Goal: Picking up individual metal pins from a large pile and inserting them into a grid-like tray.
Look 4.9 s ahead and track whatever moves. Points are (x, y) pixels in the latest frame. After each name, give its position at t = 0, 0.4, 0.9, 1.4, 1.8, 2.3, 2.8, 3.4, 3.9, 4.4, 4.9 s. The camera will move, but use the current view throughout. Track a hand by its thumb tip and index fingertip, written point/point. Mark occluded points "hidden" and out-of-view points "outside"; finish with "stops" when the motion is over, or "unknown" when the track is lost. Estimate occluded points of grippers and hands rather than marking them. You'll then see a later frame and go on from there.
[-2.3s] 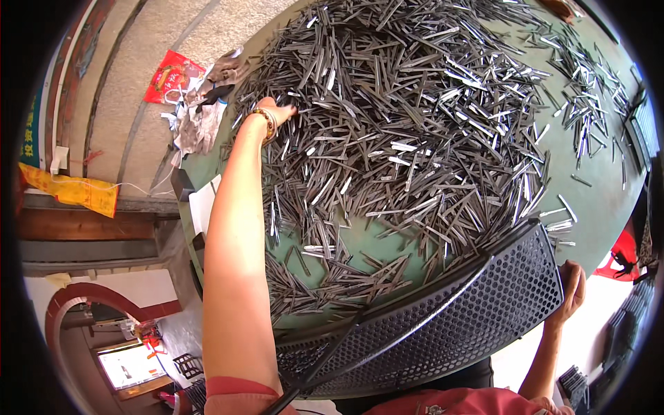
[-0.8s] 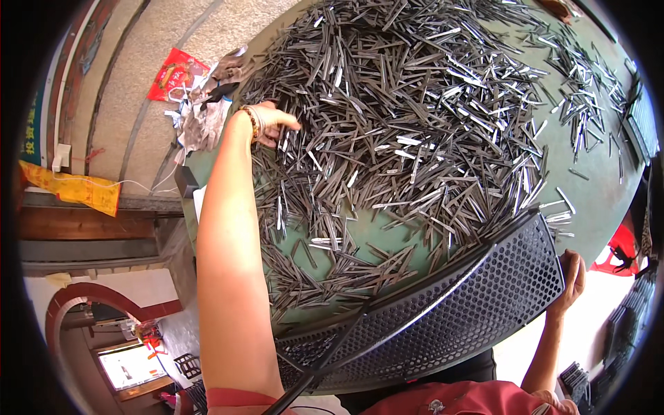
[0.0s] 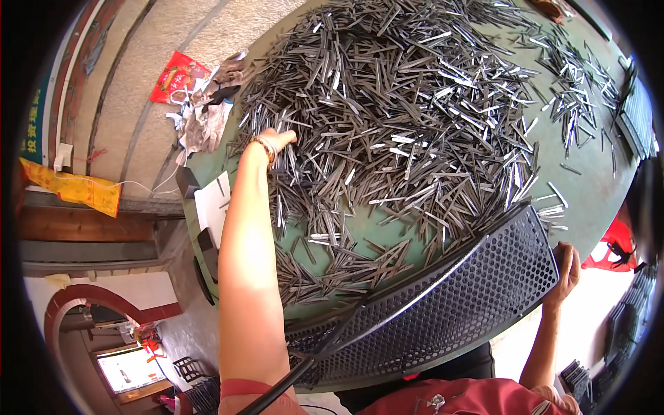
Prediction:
bundle of metal pins: hidden (263, 153) (265, 171) (276, 155) (219, 178) (282, 396) (380, 393) (375, 383) stops
flat metal pin: hidden hidden hidden hidden hidden hidden hidden (382, 368) (322, 311) hidden hidden
left hand: (295, 139)/(276, 138) (261, 144)/(269, 143) (259, 151)/(261, 153) (298, 152)/(289, 146) (224, 160)/(228, 160) (301, 397)/(299, 383) (398, 398)/(399, 389) (387, 385)/(390, 376) (390, 385)/(394, 375) stops
right hand: (570, 250)/(561, 244) (568, 245)/(559, 239) (559, 245)/(548, 242) (569, 246)/(560, 241) (565, 234)/(554, 227) (577, 291)/(573, 272) (381, 375)/(382, 362) (375, 359)/(374, 348) (350, 322)/(342, 311) (348, 320)/(339, 313) (352, 318)/(344, 309)

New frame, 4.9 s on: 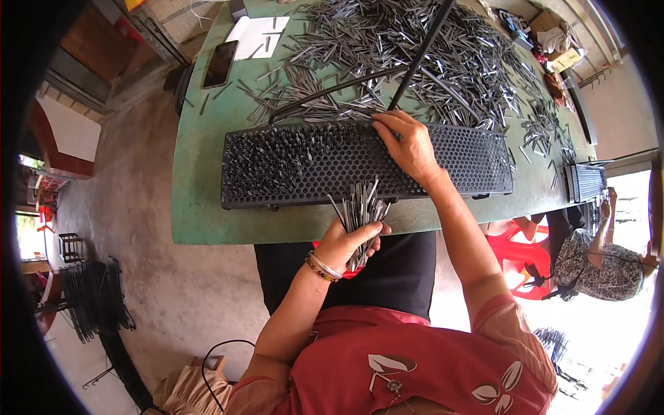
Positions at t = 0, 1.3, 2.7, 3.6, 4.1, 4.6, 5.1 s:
flat metal pin: hidden hidden (372, 179) (383, 125) hidden hidden hidden
right hand: (380, 126)/(378, 115) (376, 125)/(378, 112) (376, 160)/(376, 164) (399, 120)/(392, 113) (393, 121)/(386, 113) (387, 132)/(379, 120) (365, 155)/(362, 143)

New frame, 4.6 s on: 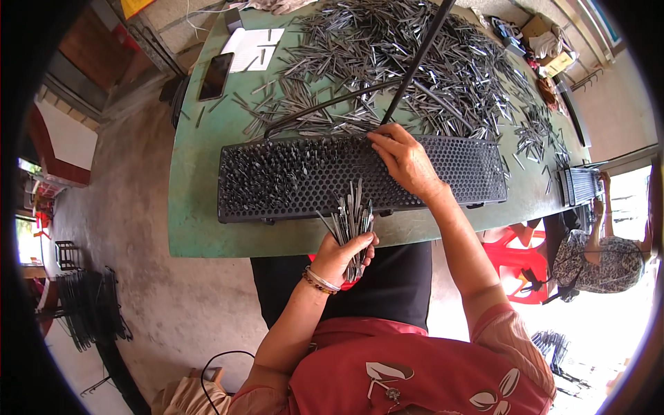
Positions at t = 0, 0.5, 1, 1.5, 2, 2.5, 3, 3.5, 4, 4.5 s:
bundle of metal pins: (353, 228) (352, 230) (348, 231) (345, 233) (338, 232) stops
flat metal pin: hidden hidden hidden hidden hidden (350, 205) (349, 152) stops
left hand: (369, 235)/(371, 231) (368, 234)/(370, 234) (366, 236)/(368, 238) (362, 237)/(365, 242) (353, 238)/(357, 240) stops
right hand: (381, 145)/(373, 133) (359, 168)/(356, 156) (365, 136)/(365, 125) (366, 160)/(366, 148) (362, 197)/(357, 189) (355, 191)/(352, 183) (356, 142)/(358, 132) (355, 142)/(358, 133) stops

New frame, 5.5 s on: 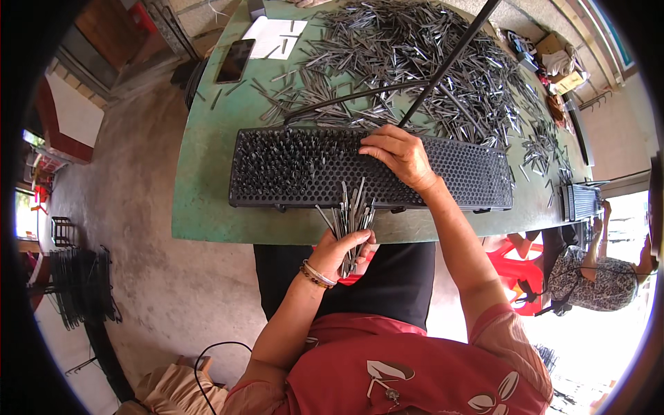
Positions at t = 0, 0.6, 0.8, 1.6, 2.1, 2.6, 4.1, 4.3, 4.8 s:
bundle of metal pins: (351, 226) (347, 227) (345, 227) (325, 228) (328, 230) (337, 233) (337, 231) stops
flat metal pin: hidden hidden hidden (340, 202) (354, 155) (347, 217) hidden hidden hidden
left hand: (366, 234)/(370, 233) (360, 233)/(364, 235) (358, 234)/(363, 232) (342, 237)/(342, 238) (342, 240)/(346, 236) (350, 226)/(352, 224) (348, 232)/(356, 221) stops
right hand: (368, 151)/(369, 139) (369, 186)/(361, 175) (372, 192)/(354, 183) (362, 201)/(341, 190) (365, 179)/(363, 171) (362, 226)/(358, 217) (337, 164)/(329, 147) (339, 165)/(330, 152) (357, 190)/(358, 191)

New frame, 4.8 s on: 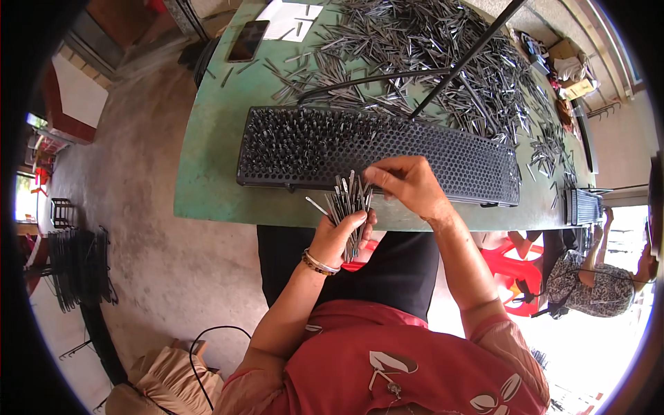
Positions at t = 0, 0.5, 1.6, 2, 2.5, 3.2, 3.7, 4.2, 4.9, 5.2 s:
bundle of metal pins: (350, 212) (350, 213) (353, 212) (356, 212) (357, 215) (355, 215) (322, 206) (325, 201) (353, 238) (350, 235)
flat metal pin: (367, 188) (371, 130) hidden hidden hidden hidden hidden hidden hidden hidden
flat metal pin: hidden hidden hidden (357, 185) (376, 134) (375, 136) hidden hidden hidden hidden
left hand: (362, 213)/(368, 208) (363, 212)/(368, 211) (368, 217)/(373, 217) (371, 219)/(374, 217) (373, 219)/(377, 220) (371, 219)/(375, 207) (334, 203)/(326, 188) (341, 208)/(330, 192) (367, 237)/(371, 234) (364, 237)/(368, 234)
right hand: (371, 173)/(370, 175) (373, 128)/(376, 118) (365, 139)/(363, 128) (366, 173)/(364, 173) (383, 130)/(384, 120) (383, 135)/(384, 125) (378, 142)/(375, 129) (362, 178)/(359, 153) (362, 127)/(358, 121) (354, 130)/(354, 121)

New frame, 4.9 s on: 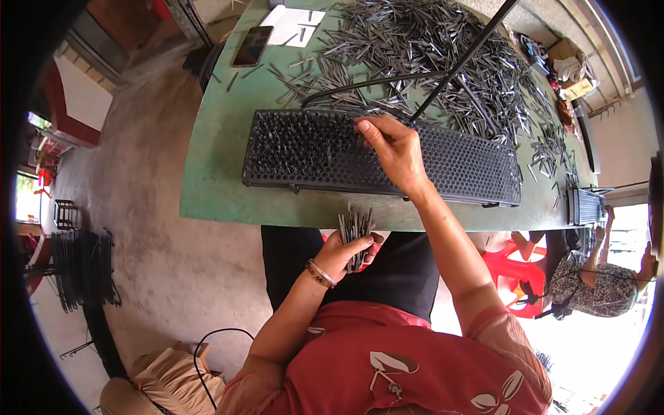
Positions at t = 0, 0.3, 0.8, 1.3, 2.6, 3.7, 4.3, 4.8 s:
bundle of metal pins: (356, 238) (353, 235) (347, 222) (349, 216) stops
flat metal pin: hidden hidden hidden (369, 195) (367, 137) hidden hidden hidden
left hand: (370, 237)/(374, 234) (367, 237)/(371, 235) (364, 227)/(367, 214) (362, 212)/(365, 207) (367, 220)/(369, 211) (362, 218)/(365, 206) (361, 217)/(362, 205) (362, 214)/(363, 201)
right hand: (363, 129)/(359, 123) (356, 132)/(356, 123) (362, 180)/(364, 175) (374, 178)/(370, 179) (373, 142)/(374, 130) (347, 143)/(345, 128) (361, 152)/(361, 142) (375, 149)/(373, 136)

